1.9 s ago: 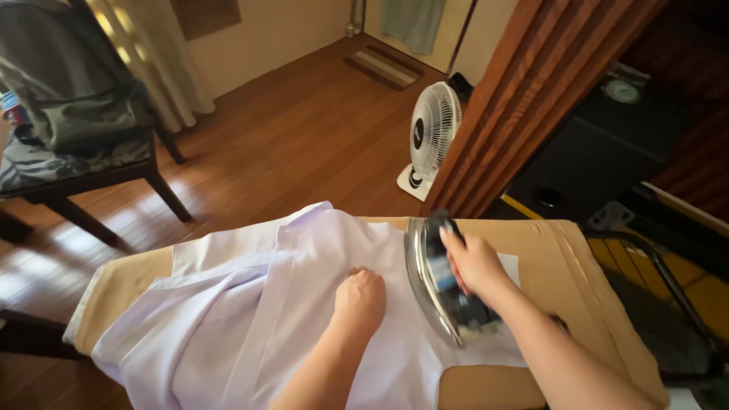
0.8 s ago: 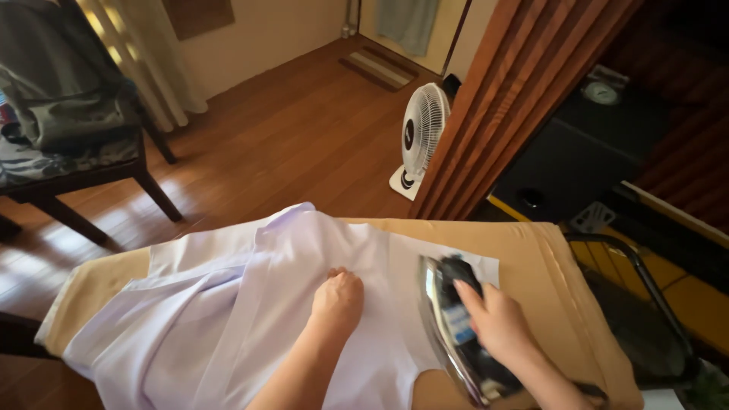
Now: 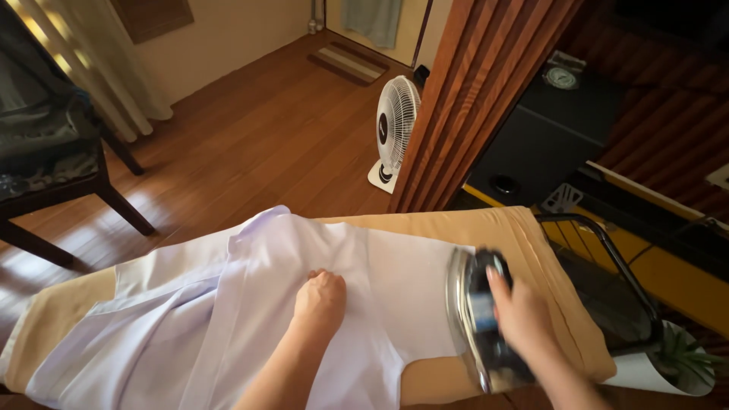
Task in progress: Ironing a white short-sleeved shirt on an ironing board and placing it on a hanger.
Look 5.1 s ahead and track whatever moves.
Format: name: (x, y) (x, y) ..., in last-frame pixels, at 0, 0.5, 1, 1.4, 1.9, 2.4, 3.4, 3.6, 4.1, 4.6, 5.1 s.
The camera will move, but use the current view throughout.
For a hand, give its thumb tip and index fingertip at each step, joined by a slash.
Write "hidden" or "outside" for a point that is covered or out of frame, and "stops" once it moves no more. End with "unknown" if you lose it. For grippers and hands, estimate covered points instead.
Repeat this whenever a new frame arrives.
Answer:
black and chrome clothes iron: (487, 317) (486, 354) (471, 265) (485, 353) (483, 318) (476, 261) (450, 310) (436, 329) (413, 290) (405, 264) (420, 318)
right hand: (490, 273)/(502, 305) (494, 310)/(503, 355) (489, 214)/(476, 242) (502, 310)/(494, 346) (494, 267)/(487, 305) (491, 210)/(484, 239) (449, 263)/(456, 297) (439, 291)/(449, 324) (408, 242)/(418, 276) (400, 213)/(404, 244) (416, 271)/(425, 306)

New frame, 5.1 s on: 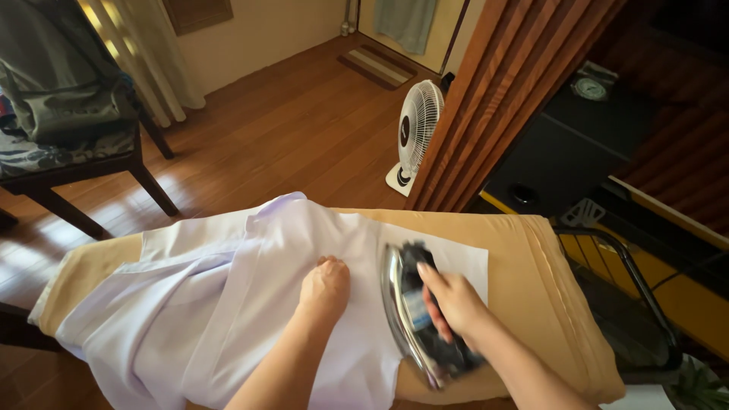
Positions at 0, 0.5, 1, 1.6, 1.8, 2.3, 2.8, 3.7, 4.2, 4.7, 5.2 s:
black and chrome clothes iron: (424, 312) (426, 310) (483, 339) (486, 346) (441, 296) (442, 274) (496, 284) (420, 317) (548, 341) (420, 284) (459, 280)
white short-sleeved shirt: (253, 304) (255, 305) (251, 303) (253, 306) (258, 306) (260, 303) (256, 302) (249, 298) (256, 297) (262, 297) (268, 302)
right hand: (424, 267)/(430, 301) (425, 266)/(433, 298) (483, 299)/(502, 332) (485, 313)/(505, 346) (431, 254)/(450, 285) (432, 232)/(446, 261) (493, 239)/(504, 271) (412, 276)/(426, 311) (542, 289)/(553, 328) (413, 235)/(424, 265) (451, 231)/(465, 269)

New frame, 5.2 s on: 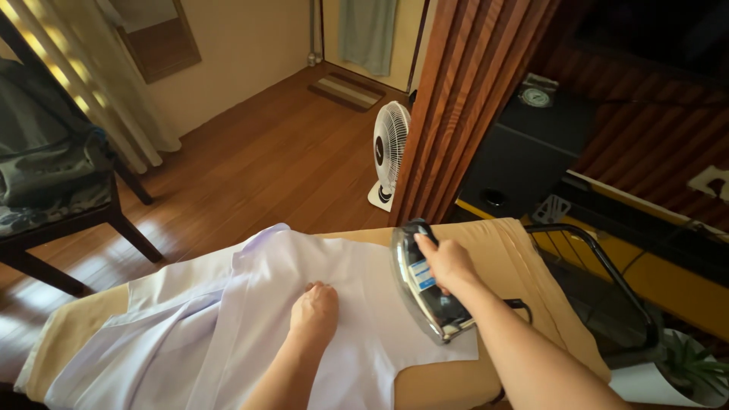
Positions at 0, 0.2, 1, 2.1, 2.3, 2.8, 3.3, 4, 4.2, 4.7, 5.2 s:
black and chrome clothes iron: (429, 280) (458, 284) (595, 278) (450, 248) (490, 240) (565, 253) (617, 273) (584, 286) stops
white short-sleeved shirt: (251, 327) (248, 326) (239, 323) (225, 330) (225, 332) (228, 333) (224, 329) (223, 335) (233, 331) (297, 316) (312, 317)
left hand: (322, 303)/(328, 302) (322, 307)/(328, 303) (314, 295)/(318, 298) (307, 293)/(310, 296) (307, 294)/(311, 297) (308, 298)/(312, 298) (305, 296)/(308, 298) (306, 285)/(311, 287) (314, 253)/(320, 248) (307, 244)/(310, 239) (315, 260)/(315, 250)
right hand: (417, 235)/(434, 269) (446, 236)/(461, 270) (569, 232)/(577, 263) (402, 221)/(413, 237) (446, 204)/(459, 235) (526, 208)/(535, 242) (577, 221)/(587, 253) (541, 239)/(553, 227) (474, 252)/(476, 249) (464, 274)/(468, 271) (461, 251)/(456, 249)

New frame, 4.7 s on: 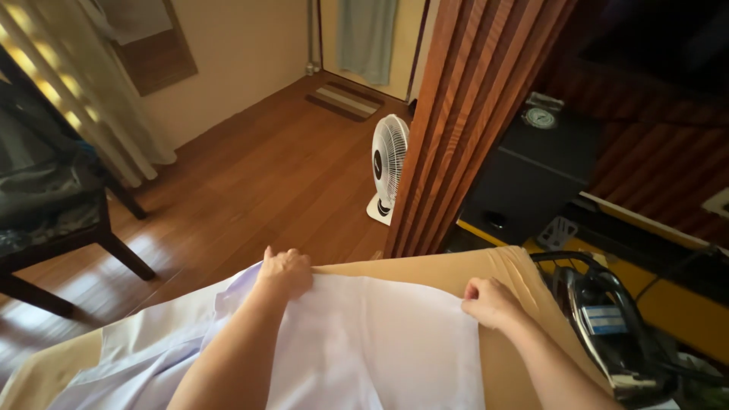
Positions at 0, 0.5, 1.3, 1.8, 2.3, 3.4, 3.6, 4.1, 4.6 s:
black and chrome clothes iron: (607, 328) (607, 328) (607, 328) (607, 328) (607, 328) (607, 328) (607, 328) (586, 337) (591, 336)
white short-sleeved shirt: (290, 347) (305, 350) (259, 345) (134, 351) (17, 285) (210, 392) (210, 392) (210, 397) (193, 387)
left hand: (300, 273)/(304, 266) (307, 294)/(307, 282) (188, 294)/(189, 284) outside outside outside (397, 369)/(392, 359) (366, 360)/(350, 325) (289, 327)/(280, 316)
right hand: (466, 306)/(471, 302) (463, 281)/(458, 278) (349, 222)/(345, 222) (204, 213)/(196, 212) (191, 161)/(185, 156) (444, 276)/(447, 272) (536, 271)/(546, 265) (577, 295)/(601, 284) (565, 279)/(581, 294)

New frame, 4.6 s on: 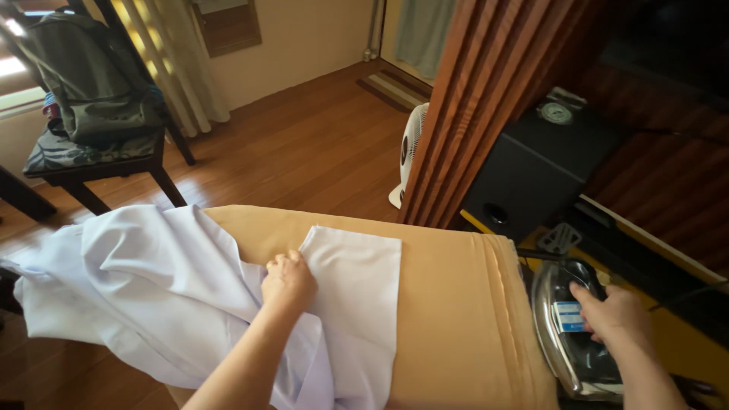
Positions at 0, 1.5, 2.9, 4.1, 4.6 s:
black and chrome clothes iron: (575, 326) (301, 296) (366, 270) (284, 301) (351, 316)
white short-sleeved shirt: (211, 305) (197, 306) stops
left hand: (300, 272)/(295, 262) (234, 279)/(248, 273) (229, 289)/(238, 285) (226, 286)/(243, 280) (229, 287)/(246, 280)
right hand: (574, 287)/(588, 305) (340, 285)/(356, 296) (411, 233)/(430, 249) (343, 278)/(364, 292) (398, 301)/(408, 311)

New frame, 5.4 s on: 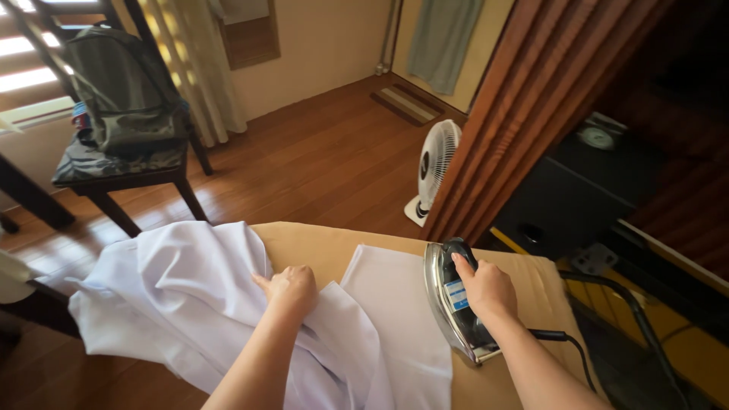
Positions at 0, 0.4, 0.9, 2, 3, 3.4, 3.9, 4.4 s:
black and chrome clothes iron: (460, 301) (532, 334) (642, 364) (617, 382) stops
white short-sleeved shirt: (239, 319) (237, 323) (253, 333) (288, 325) outside outside outside outside
left hand: (299, 290)/(303, 287) (341, 297)/(346, 296) (382, 327)/(389, 325) (300, 323)/(303, 319) outside outside outside unknown
right hand: (455, 256)/(474, 277) (520, 280)/(537, 301) (622, 302)/(633, 336) (420, 367)/(423, 366) outside/(381, 408) outside outside outside

